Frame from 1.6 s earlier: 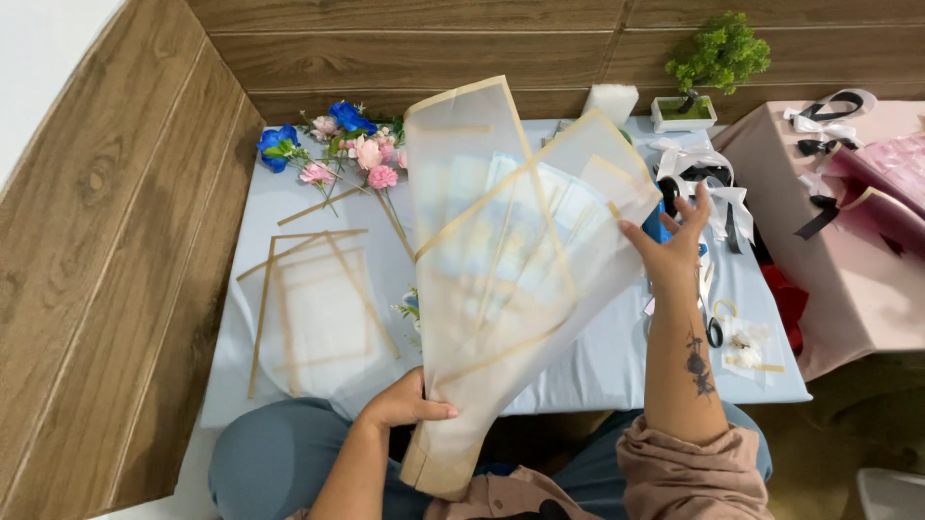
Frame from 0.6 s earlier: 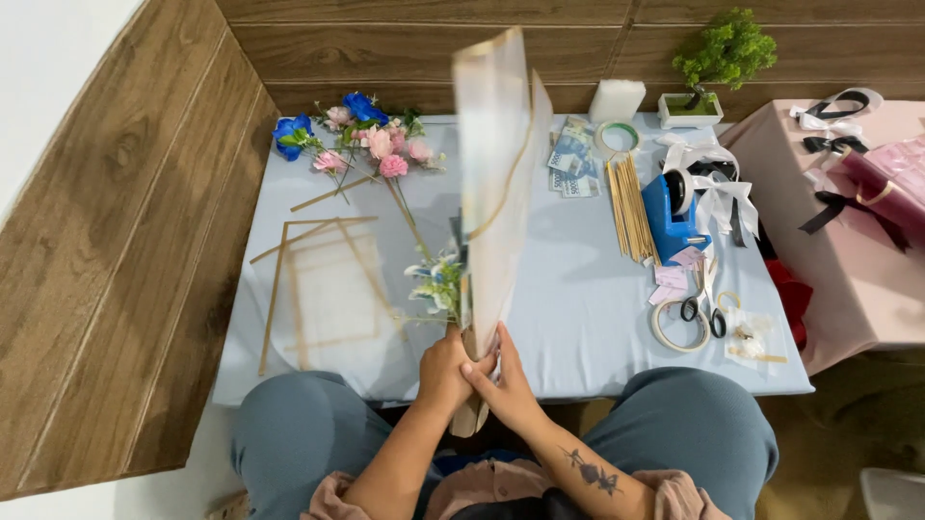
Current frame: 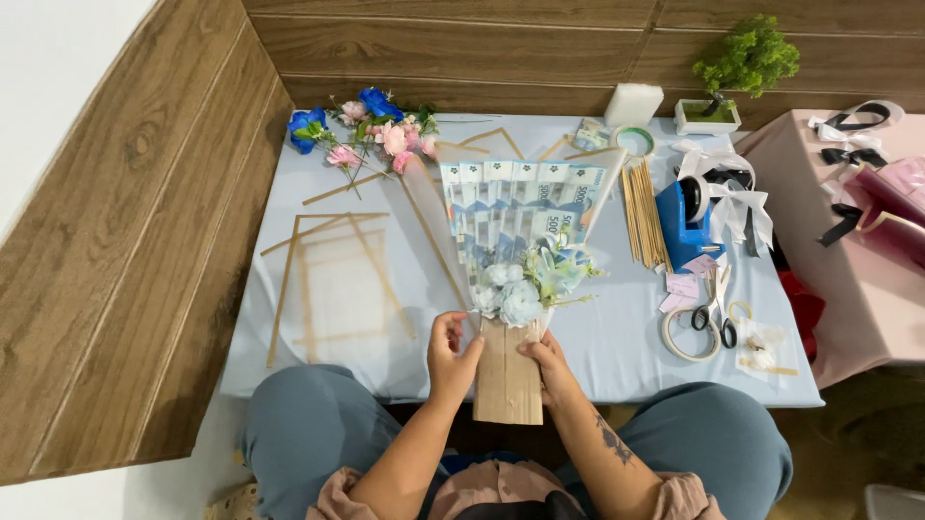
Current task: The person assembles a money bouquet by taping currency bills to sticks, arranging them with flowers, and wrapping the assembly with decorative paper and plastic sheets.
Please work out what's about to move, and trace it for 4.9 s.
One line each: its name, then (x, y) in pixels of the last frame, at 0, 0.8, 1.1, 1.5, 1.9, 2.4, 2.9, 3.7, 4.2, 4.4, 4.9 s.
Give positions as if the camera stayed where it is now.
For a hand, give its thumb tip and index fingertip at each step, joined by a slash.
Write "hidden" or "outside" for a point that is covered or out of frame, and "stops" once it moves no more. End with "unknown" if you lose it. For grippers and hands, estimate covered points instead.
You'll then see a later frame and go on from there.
money bouquet with blue flowers and cardboard handle: (516, 267) (519, 275) (516, 273) (501, 289) (501, 288) (504, 284) (504, 284) (497, 276) stops
piece of clear tape: hidden hidden hidden hidden hidden hidden hidden hidden (707, 233) (707, 250) (703, 255)
left hand: (482, 342)/(465, 318) (506, 336)/(498, 335) (494, 332)/(492, 310) (452, 309)/(420, 294) (449, 313)/(426, 288) (512, 355)/(502, 355) (521, 359)/(506, 352) (504, 356)/(504, 351) stops
right hand: (515, 348)/(519, 317) (523, 343)/(534, 339) (530, 352)/(533, 335) (521, 357)/(528, 347) (523, 357)/(546, 338) (524, 353)/(552, 332) (523, 357)/(556, 332) (713, 226)/(703, 244) (710, 234)/(720, 254) (713, 250)/(723, 269) (707, 262)/(714, 275)

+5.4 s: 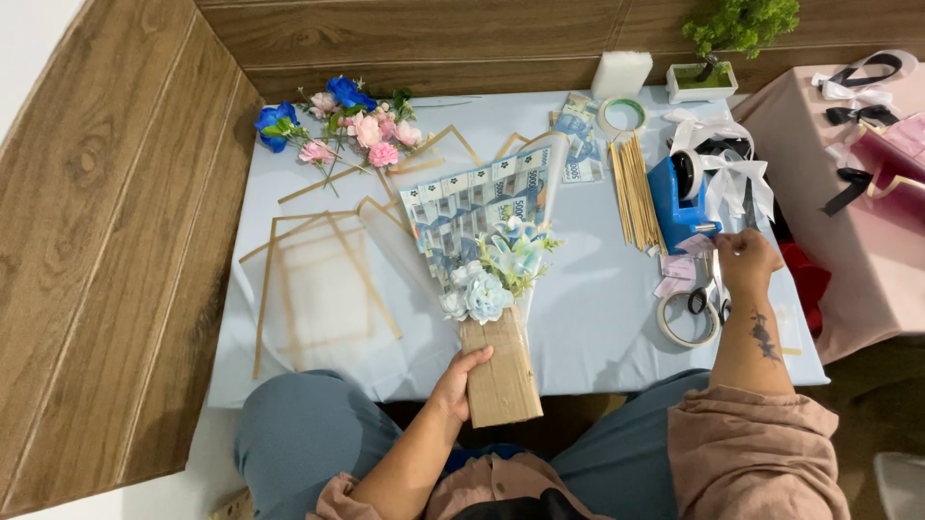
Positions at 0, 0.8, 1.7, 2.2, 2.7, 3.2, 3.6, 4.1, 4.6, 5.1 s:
money bouquet with blue flowers and cardboard handle: (484, 266) (488, 268) (489, 270) (489, 270) (491, 271) (494, 270) (495, 272) (499, 277) stops
piece of clear tape: (713, 237) (536, 324) (530, 326) (530, 328) (528, 328) hidden hidden hidden hidden hidden
left hand: (490, 349)/(494, 350) (501, 349)/(493, 341) (502, 350)/(494, 341) (503, 350)/(496, 339) (504, 351)/(494, 340) (505, 349)/(495, 340) (507, 349)/(496, 338) (517, 353)/(498, 343) (524, 356)/(502, 345) (503, 345)/(505, 347)
right hand: (724, 236)/(730, 250) (533, 328)/(533, 330) (530, 339)/(533, 324) (532, 338)/(527, 334) (524, 338)/(525, 331) (522, 336)/(526, 322) (539, 329)/(531, 335) (520, 342)/(525, 348) (517, 354)/(531, 352) (516, 353)/(519, 339)

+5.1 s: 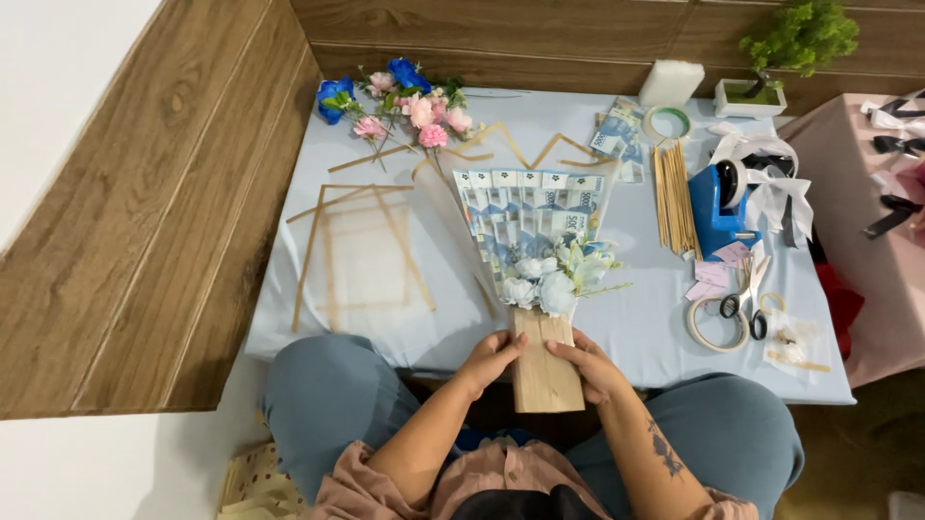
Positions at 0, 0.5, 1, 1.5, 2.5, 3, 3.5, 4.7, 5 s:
money bouquet with blue flowers and cardboard handle: (536, 264) (558, 225) (568, 223) (560, 224) (489, 250) (489, 250) (501, 254) stops
translucent gold-edged wrapping sheet: (396, 240) (397, 247) (475, 251) (489, 252) (541, 267) (587, 243) (592, 251) (584, 254) (579, 254)
left hand: (531, 330)/(529, 335) (458, 321)/(464, 298) (504, 352)/(510, 316) (490, 340)/(497, 319) (496, 334)/(480, 319) (496, 333)/(480, 317) (506, 337)/(487, 321) stops
right hand: (543, 340)/(544, 329) (564, 322)/(562, 301) (571, 317)/(572, 297) (558, 318)/(562, 297) (556, 328)/(594, 305) (623, 313)/(627, 312) (597, 341)/(625, 322) (574, 313)/(591, 281) (552, 320)/(569, 287)

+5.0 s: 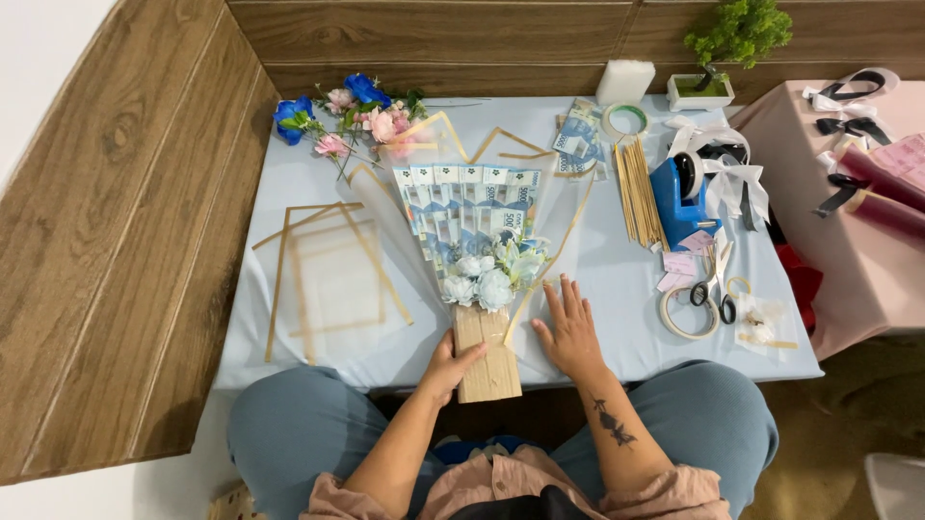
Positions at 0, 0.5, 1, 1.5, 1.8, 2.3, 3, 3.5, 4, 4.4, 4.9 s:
money bouquet with blue flowers and cardboard handle: (476, 260) (456, 246) (426, 239) (426, 241) (427, 242) (429, 243) (431, 245) (444, 249) (477, 254) stops
translucent gold-edged wrapping sheet: (552, 253) (541, 253) (530, 254) (528, 254) (527, 255) (530, 255) (535, 255) (538, 255) stops
left hand: (488, 343)/(469, 327) (472, 340)/(456, 321) (452, 334)/(435, 312) (452, 333)/(437, 312) (453, 334)/(435, 312) (454, 334)/(435, 312) (457, 334)/(435, 310) (465, 340)/(447, 317) (488, 337)/(474, 318) (492, 330)/(473, 326) (486, 347)/(470, 351)
right hand: (532, 320)/(546, 286) (541, 320)/(533, 294) (521, 320)/(526, 291) (544, 312)/(528, 294) (523, 321)/(520, 292) (540, 322)/(518, 298) (504, 340)/(517, 294) (504, 339)/(520, 295) (513, 344)/(522, 294) (521, 325)/(518, 299) (530, 325)/(536, 299)

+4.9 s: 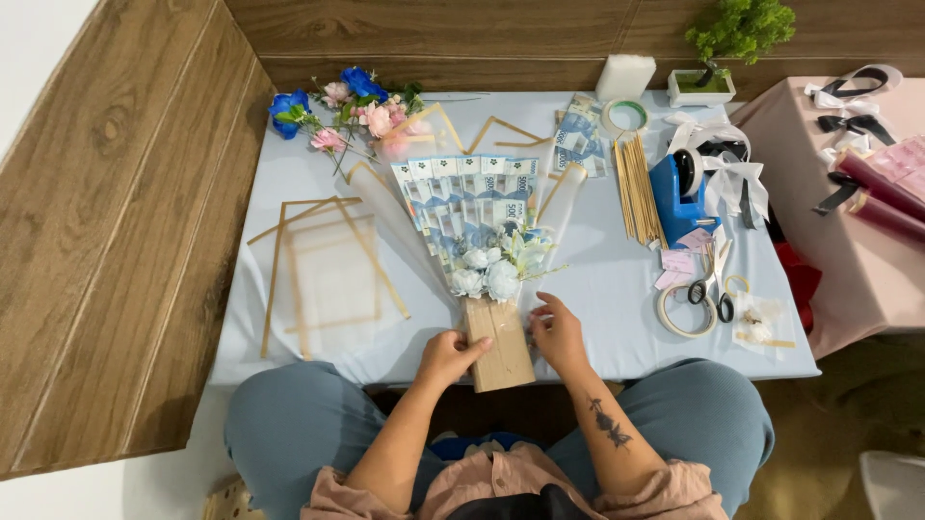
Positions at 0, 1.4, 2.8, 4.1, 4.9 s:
money bouquet with blue flowers and cardboard handle: (481, 253) (486, 277) (479, 272) stops
left hand: (489, 341)/(472, 345) (503, 369)/(489, 373) (481, 356)/(457, 367) (442, 270)/(430, 237) (440, 270)/(429, 237)
right hand: (533, 320)/(539, 294) (527, 328)/(535, 339) (535, 331)/(539, 343) (534, 248)/(526, 217) (528, 250)/(525, 220)

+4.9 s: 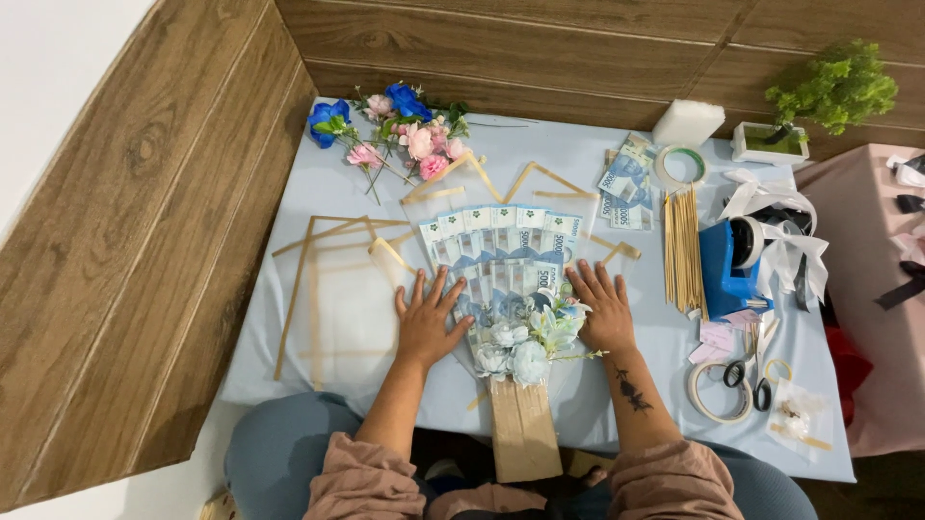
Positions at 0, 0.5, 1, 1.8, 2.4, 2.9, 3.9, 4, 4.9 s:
left hand: (472, 317)/(464, 279) (473, 318)/(464, 280) (472, 322)/(465, 283) (484, 400)/(472, 388) (482, 398)/(482, 385) (487, 395)/(485, 386) (485, 397)/(475, 378) (478, 390)/(479, 382) (473, 394)/(488, 387)
right hand: (566, 302)/(567, 270) (566, 303)/(568, 270) (568, 304)/(567, 272) (567, 385)/(567, 387) (537, 430)/(553, 439) (537, 437)/(563, 455) (547, 440)/(562, 446) stops

